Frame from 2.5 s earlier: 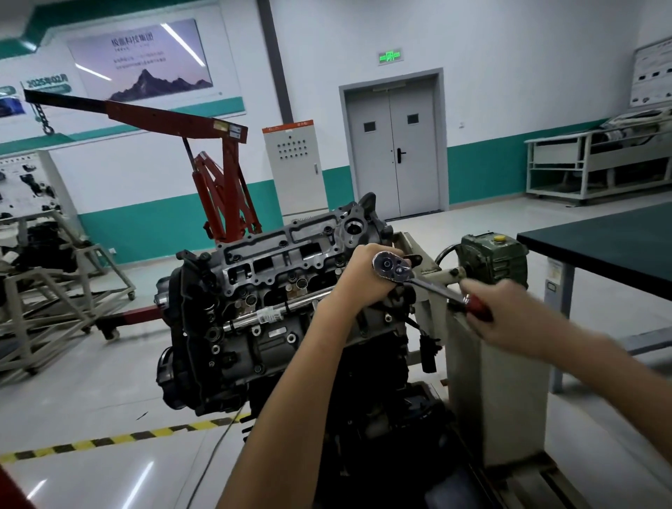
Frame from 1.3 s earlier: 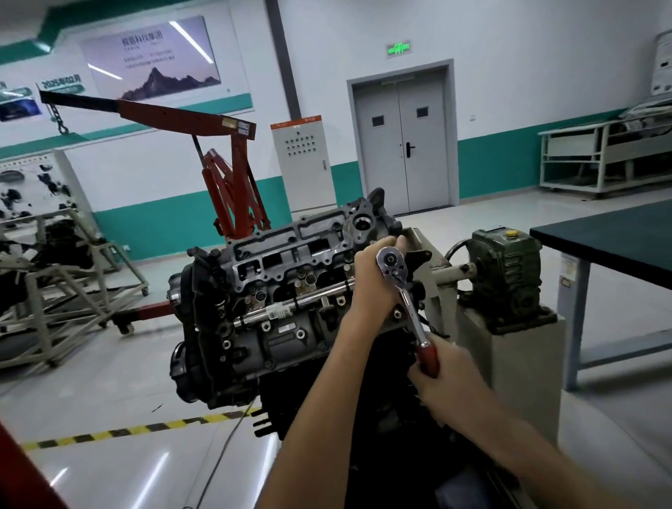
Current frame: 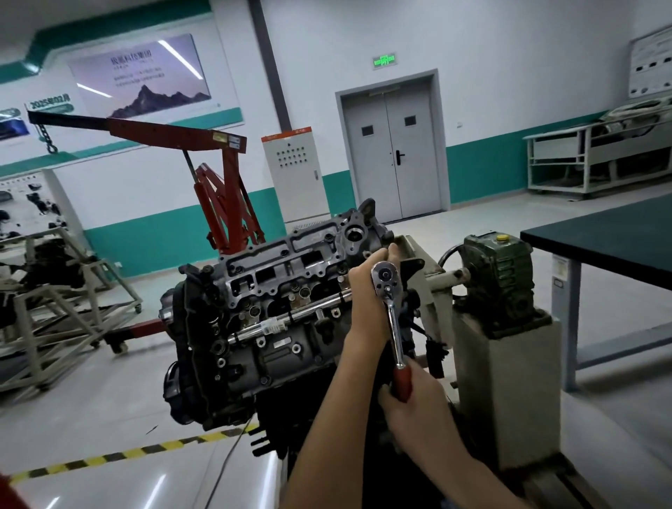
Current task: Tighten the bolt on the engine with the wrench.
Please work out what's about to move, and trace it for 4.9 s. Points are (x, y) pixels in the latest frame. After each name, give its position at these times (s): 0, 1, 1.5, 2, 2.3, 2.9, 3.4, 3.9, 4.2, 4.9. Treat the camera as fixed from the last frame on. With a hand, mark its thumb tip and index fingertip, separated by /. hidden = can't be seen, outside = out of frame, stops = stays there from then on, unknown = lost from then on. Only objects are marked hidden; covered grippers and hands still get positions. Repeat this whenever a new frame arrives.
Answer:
chrome ratchet wrench with red handle: (396, 336) (448, 296) (396, 338) (423, 330) (426, 330) (400, 339) (429, 328) (451, 288) (408, 340) (409, 339)
left hand: (397, 245)/(387, 282) (409, 257)/(393, 285) (394, 249)/(386, 284) (396, 254)/(391, 290) (405, 258)/(392, 287) (392, 247)/(387, 284) (398, 249)/(396, 286) (409, 258)/(391, 288) (394, 247)/(393, 284) (392, 246)/(393, 281)
right hand: (380, 391)/(383, 390) (469, 319)/(461, 313) (384, 390)/(384, 393) (431, 373)/(436, 374) (439, 373)/(444, 376) (395, 383)/(398, 384) (438, 365)/(439, 357) (473, 302)/(470, 294) (399, 386)/(403, 387) (403, 388)/(408, 388)

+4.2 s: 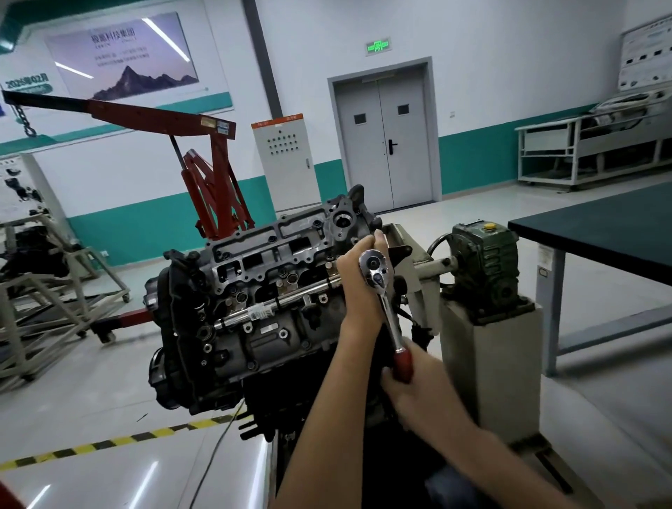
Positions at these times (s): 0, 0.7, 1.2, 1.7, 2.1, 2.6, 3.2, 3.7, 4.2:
chrome ratchet wrench with red handle: (393, 324) (393, 323) (424, 286) (428, 297) (390, 329) (423, 275) (430, 283) (384, 327) (415, 313)
left hand: (380, 233)/(379, 270) (378, 232)/(379, 267) (382, 239)/(373, 274) (394, 247)/(375, 271) (385, 235)/(375, 269) (382, 238)/(372, 272) (392, 243)/(380, 270) (379, 236)/(373, 270) (386, 238)/(375, 276)
right hand: (383, 369)/(386, 370) (387, 371)/(391, 370) (445, 310)/(450, 305) (442, 329)/(441, 328) (368, 393)/(384, 384) (437, 298)/(446, 302) (442, 302)/(449, 307) (371, 367)/(377, 376) (417, 345)/(427, 350)

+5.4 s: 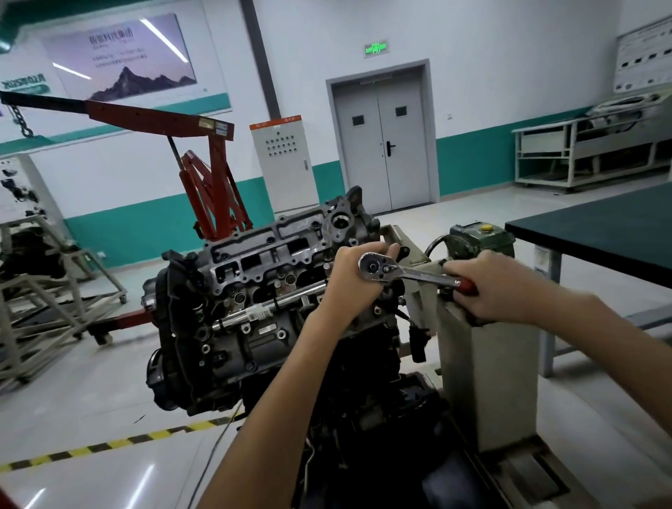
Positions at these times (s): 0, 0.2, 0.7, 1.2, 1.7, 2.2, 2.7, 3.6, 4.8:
chrome ratchet wrench with red handle: (430, 277) (420, 304) (436, 278) (379, 327) (397, 321) (429, 270) (392, 319) (427, 296) (393, 332)
left hand: (393, 244)/(380, 273) (385, 239)/(378, 275) (395, 252)/(388, 275) (373, 239)/(365, 274) (375, 235)/(374, 271) (390, 239)/(377, 274) (383, 239)/(372, 273) (391, 252)/(373, 279) (379, 239)/(373, 277)
right hand: (448, 292)/(447, 293) (432, 337)/(431, 334) (456, 291)/(457, 290) (374, 372)/(376, 372) (396, 364)/(397, 363) (450, 283)/(448, 281) (391, 361)/(386, 357) (447, 323)/(442, 325) (383, 375)/(386, 374)

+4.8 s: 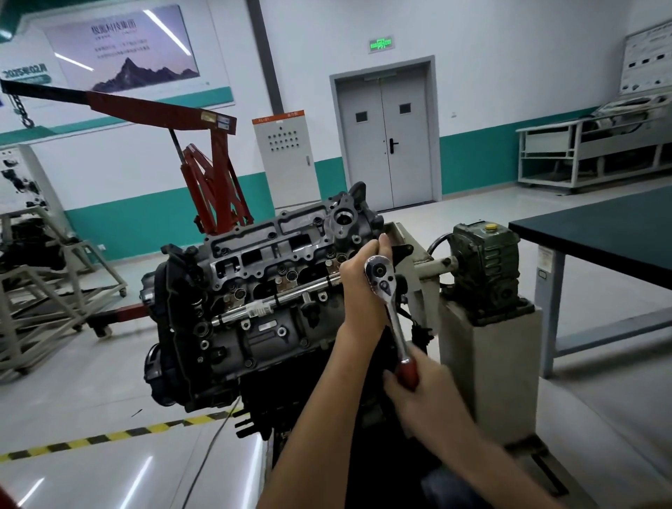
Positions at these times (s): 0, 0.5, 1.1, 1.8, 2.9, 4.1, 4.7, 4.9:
chrome ratchet wrench with red handle: (397, 331) (438, 270) (427, 301) (412, 313) (423, 301) (434, 284) (406, 312) (441, 268)
left hand: (384, 235)/(377, 274) (401, 241)/(388, 268) (397, 241)/(381, 272) (392, 239)/(377, 271) (385, 231)/(377, 268) (397, 243)/(378, 270) (387, 235)/(376, 269) (395, 236)/(382, 267)
right hand: (385, 375)/(389, 374) (457, 279)/(455, 274) (444, 335)/(442, 335) (419, 352)/(422, 355) (435, 334)/(436, 326) (453, 310)/(449, 305) (412, 354)/(411, 349) (465, 286)/(459, 277)

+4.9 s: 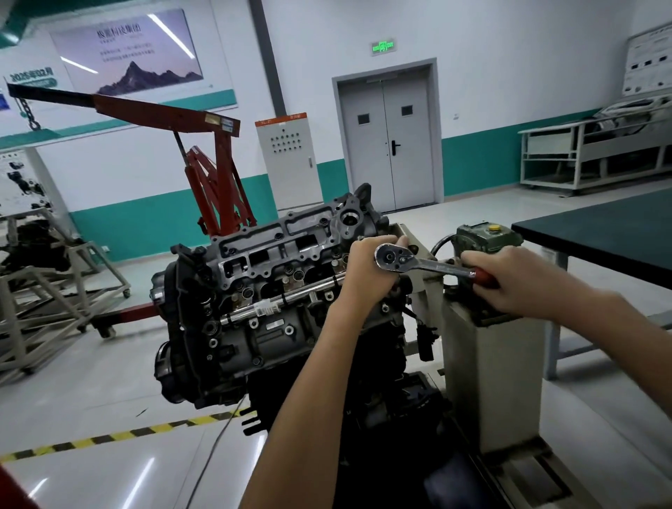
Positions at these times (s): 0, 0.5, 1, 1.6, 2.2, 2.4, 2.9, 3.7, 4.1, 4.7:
chrome ratchet wrench with red handle: (446, 269) (427, 303) (403, 318) (433, 296) (439, 268) (413, 312) (439, 267) (437, 271) (393, 321) (393, 322)
left hand: (401, 237)/(389, 267) (396, 237)/(385, 268) (391, 229)/(382, 268) (394, 234)/(390, 269) (399, 239)/(381, 271) (392, 230)/(384, 269) (394, 238)/(378, 270) (399, 241)/(383, 272) (387, 231)/(383, 267) (382, 230)/(382, 266)
right hand: (470, 286)/(464, 278) (439, 339)/(434, 335) (395, 360)/(394, 353) (445, 327)/(444, 319) (462, 280)/(461, 274) (417, 351)/(418, 343) (463, 278)/(464, 270) (458, 282)/(451, 276) (380, 370)/(380, 368) (379, 366)/(376, 356)

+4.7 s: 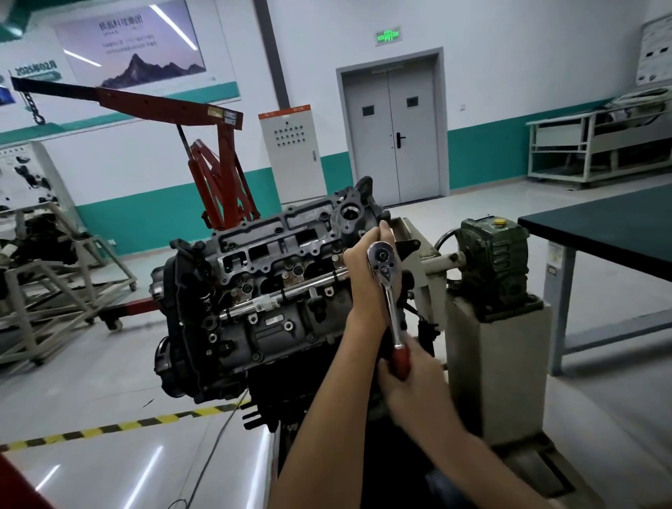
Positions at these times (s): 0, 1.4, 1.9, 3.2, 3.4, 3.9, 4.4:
chrome ratchet wrench with red handle: (394, 318) (408, 313) (442, 261) (400, 311) (443, 267) (390, 319) (418, 310)
left hand: (384, 224)/(382, 261) (387, 224)/(386, 261) (400, 249)/(392, 266) (393, 230)/(380, 265) (401, 238)/(384, 266) (391, 231)/(381, 266) (390, 228)/(389, 263)
right hand: (378, 363)/(375, 353) (402, 361)/(406, 359) (462, 273)/(462, 273) (397, 357)/(398, 356) (466, 286)/(460, 283) (374, 361)/(372, 358) (421, 346)/(424, 337)

